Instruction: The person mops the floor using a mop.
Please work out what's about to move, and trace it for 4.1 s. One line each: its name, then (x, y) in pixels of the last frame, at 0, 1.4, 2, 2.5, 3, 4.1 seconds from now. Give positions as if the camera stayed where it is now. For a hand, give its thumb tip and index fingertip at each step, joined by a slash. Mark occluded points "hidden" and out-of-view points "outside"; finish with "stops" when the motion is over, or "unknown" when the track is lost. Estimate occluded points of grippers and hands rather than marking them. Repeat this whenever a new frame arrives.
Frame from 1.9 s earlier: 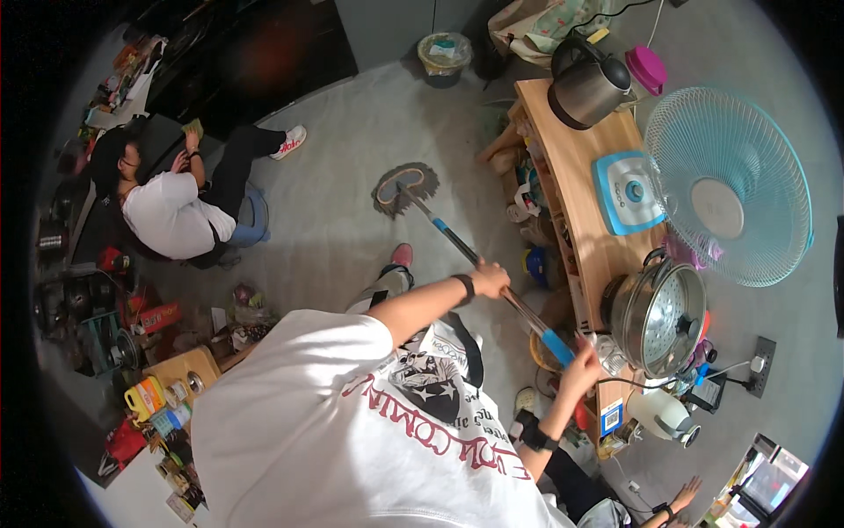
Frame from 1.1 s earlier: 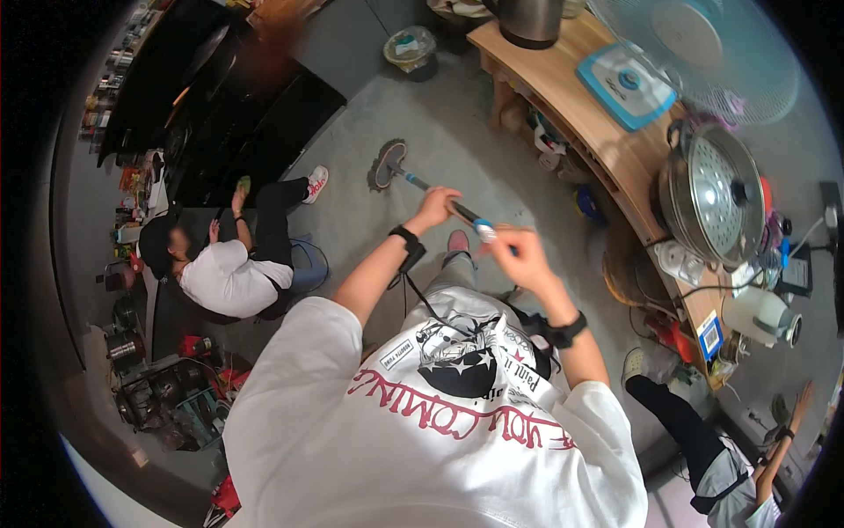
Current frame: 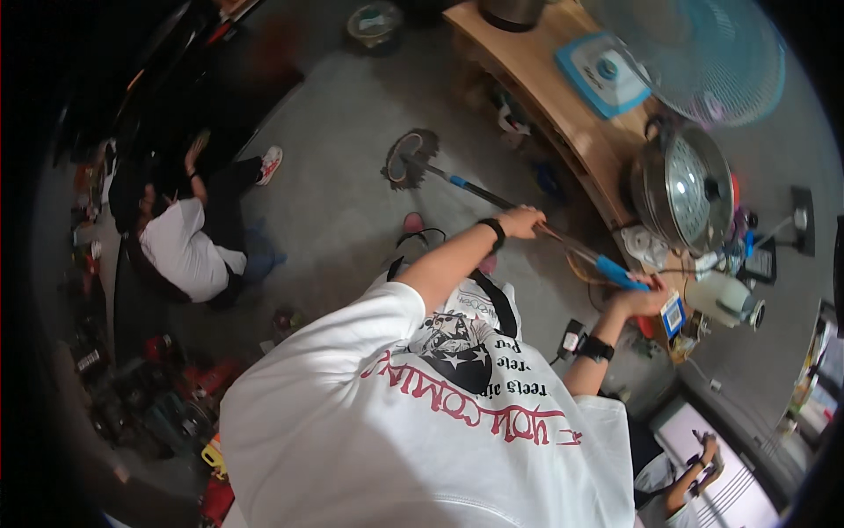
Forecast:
mop with blue and metal handle: (477, 191) (563, 297) (412, 208) (313, 242) (502, 254) (387, 300)
left hand: (531, 232)/(541, 220) (581, 362)/(586, 356) (490, 202)/(488, 185) (340, 233)/(340, 222) (539, 277)/(540, 265) (429, 267)/(428, 251)
right hand: (665, 284)/(654, 272) (652, 461)/(655, 447) (620, 186)/(601, 180) (347, 272)/(348, 284) (648, 311)/(633, 310) (507, 273)/(493, 276)

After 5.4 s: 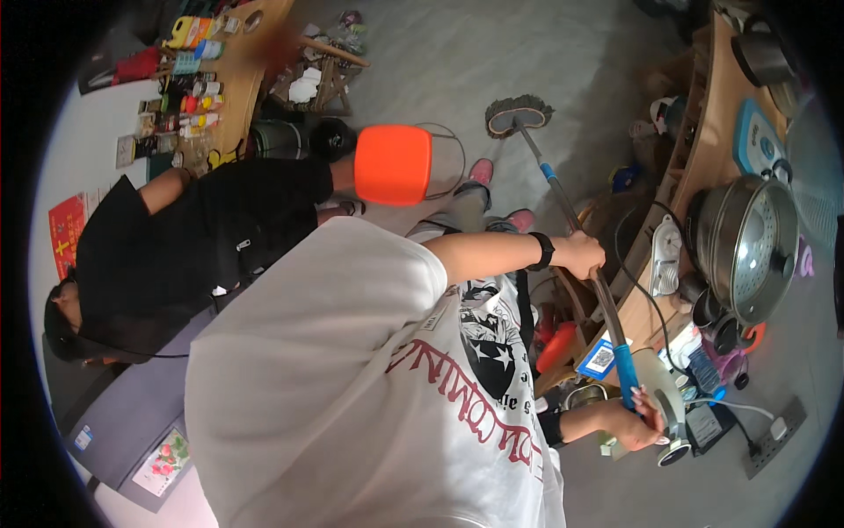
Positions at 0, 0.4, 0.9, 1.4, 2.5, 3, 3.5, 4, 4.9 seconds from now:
mop with blue and metal handle: (561, 195) (510, 142) (400, 73) (505, 192) (519, 264) (464, 250) (499, 339) (521, 346) (417, 349)
left hand: (586, 276)/(593, 268) (571, 202)/(574, 196) (436, 100)/(442, 88) (518, 219)/(534, 211) (545, 316)/(556, 308) (496, 259)/(512, 255) (506, 341)/(516, 341) (537, 394)/(541, 385) (471, 342)/(481, 337)
right hand: (663, 435)/(657, 407) (701, 335)/(678, 304) (422, 108)/(413, 130) (574, 336)/(550, 330) (602, 458)/(602, 440) (479, 444)/(468, 419) (517, 485)/(506, 472) (550, 513)/(557, 500) (431, 505)/(421, 482)

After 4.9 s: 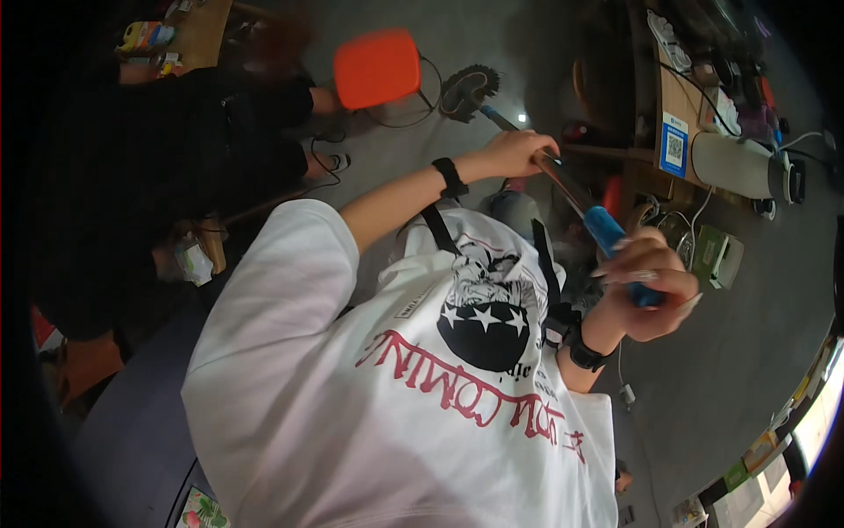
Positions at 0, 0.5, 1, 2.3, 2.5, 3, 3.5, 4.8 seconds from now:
mop with blue and metal handle: (504, 124) (549, 166) (599, 211) (558, 220) (563, 222) (566, 162) (547, 2) hidden
left hand: (546, 163)/(554, 149) (569, 195)/(583, 183) (637, 267)/(641, 259) (585, 259)/(595, 252) (576, 278)/(586, 270) (568, 224)/(577, 221) (549, 42)/(564, 37) unknown
right hand: (686, 301)/(643, 270) (675, 319)/(644, 314) (729, 375)/(726, 353) (655, 411)/(634, 395) (631, 408)/(620, 384) (626, 345)/(614, 326) (647, 54)/(628, 53) unknown

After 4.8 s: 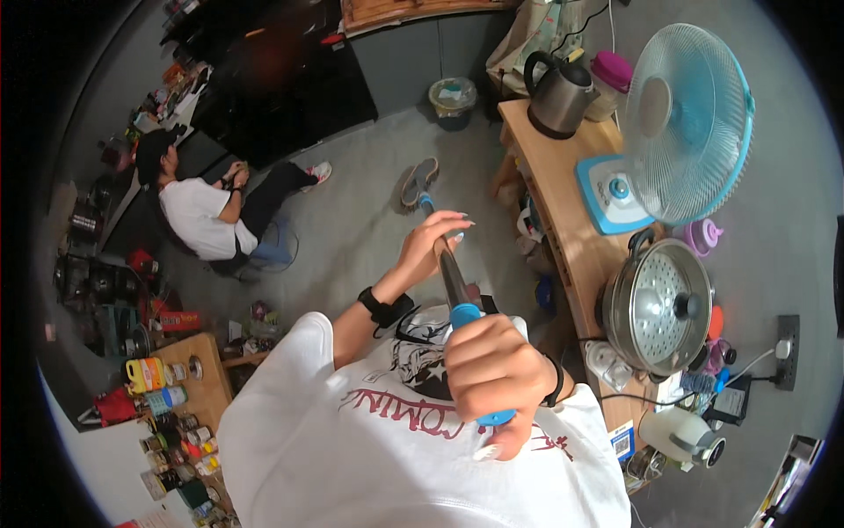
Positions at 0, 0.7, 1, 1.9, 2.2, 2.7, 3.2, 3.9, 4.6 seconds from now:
mop with blue and metal handle: (433, 215) (441, 125) (436, 127) (427, 290) (403, 195) (358, 102) (396, 144) (415, 277) (403, 179)
left hand: (456, 234)/(467, 222) (446, 174)/(459, 168) (443, 173)/(455, 169) (427, 365)/(431, 366) (416, 253)/(423, 254) (250, 110)/(260, 104) (197, 162)/(205, 144) (259, 424)/(267, 416) (239, 123)/(210, 127)
right hand: (485, 442)/(476, 400) (437, 156)/(427, 172) (427, 156)/(415, 173) (432, 505)/(434, 480) (448, 321)/(447, 312) (378, 122)/(385, 127) (450, 190)/(453, 198) (427, 427)/(418, 428) (440, 268)/(441, 273)

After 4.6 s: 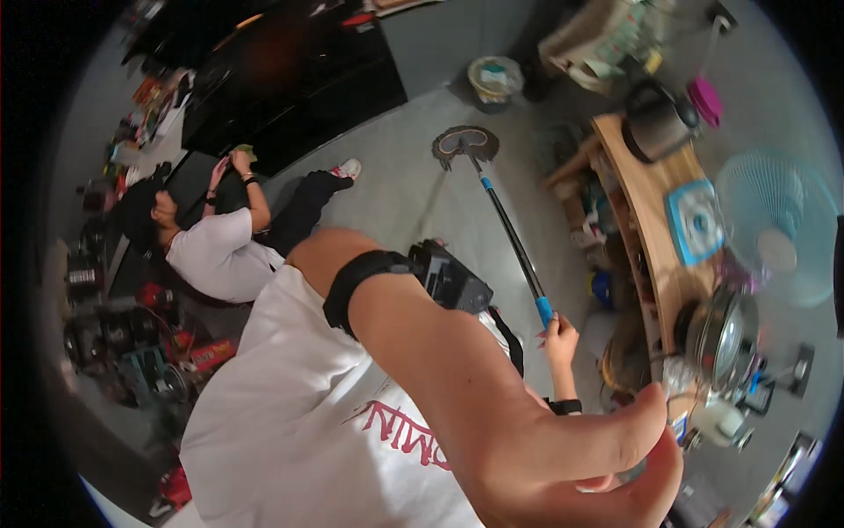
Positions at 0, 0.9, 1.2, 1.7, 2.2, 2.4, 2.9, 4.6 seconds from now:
mop with blue and metal handle: (498, 209) (511, 218) (524, 278) (489, 202) (396, 110) (406, 116) (512, 240) (523, 219)
left hand: (637, 453)/(625, 494) (537, 294)/(567, 284) (553, 365)/(563, 364) (542, 271)/(553, 268) (443, 136)/(447, 126) (458, 151)/(460, 138) (544, 319)/(552, 316) (574, 144)/(588, 56)
right hand: (554, 314)/(550, 314) (578, 335)/(585, 324) (615, 409)/(615, 403) (592, 286)/(587, 290) (409, 131)/(410, 133) (438, 137)/(433, 146) (598, 360)/(575, 367) (583, 327)/(588, 310)

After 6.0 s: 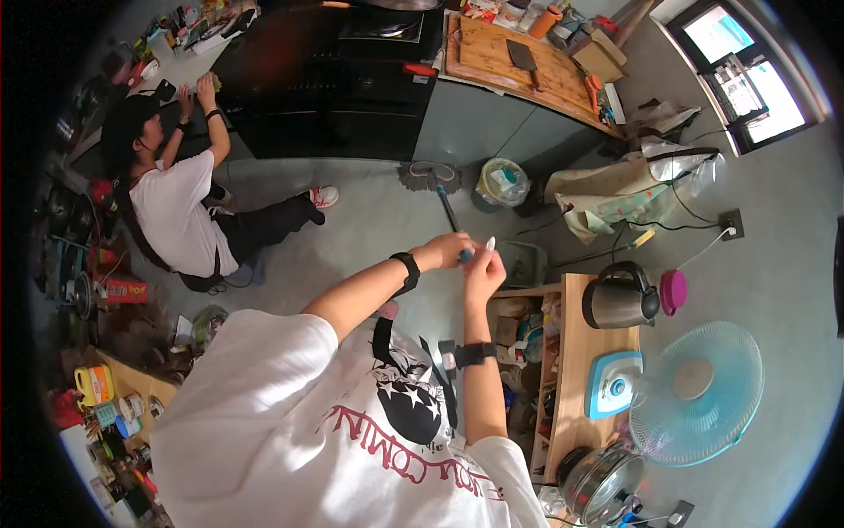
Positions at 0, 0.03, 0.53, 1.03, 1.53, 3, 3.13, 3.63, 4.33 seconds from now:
mop with blue and metal handle: (447, 207) (447, 212) (450, 336) (450, 327) (454, 209) (465, 338) (474, 299) (485, 280) (472, 447)
left hand: (459, 260)/(474, 250) (458, 267)/(472, 257) (456, 410)/(467, 393) (436, 413)/(451, 402) (459, 277)/(465, 271) (447, 432)/(454, 423) (470, 377)/(484, 369) (474, 343)/(489, 339) outside/(471, 527)
right hand: (488, 243)/(472, 247) (487, 252)/(472, 257) (484, 425)/(466, 426) (466, 431)/(452, 434) (468, 265)/(461, 275) (476, 447)/(459, 449) (498, 377)/(480, 381) (509, 345)/(494, 342) outside

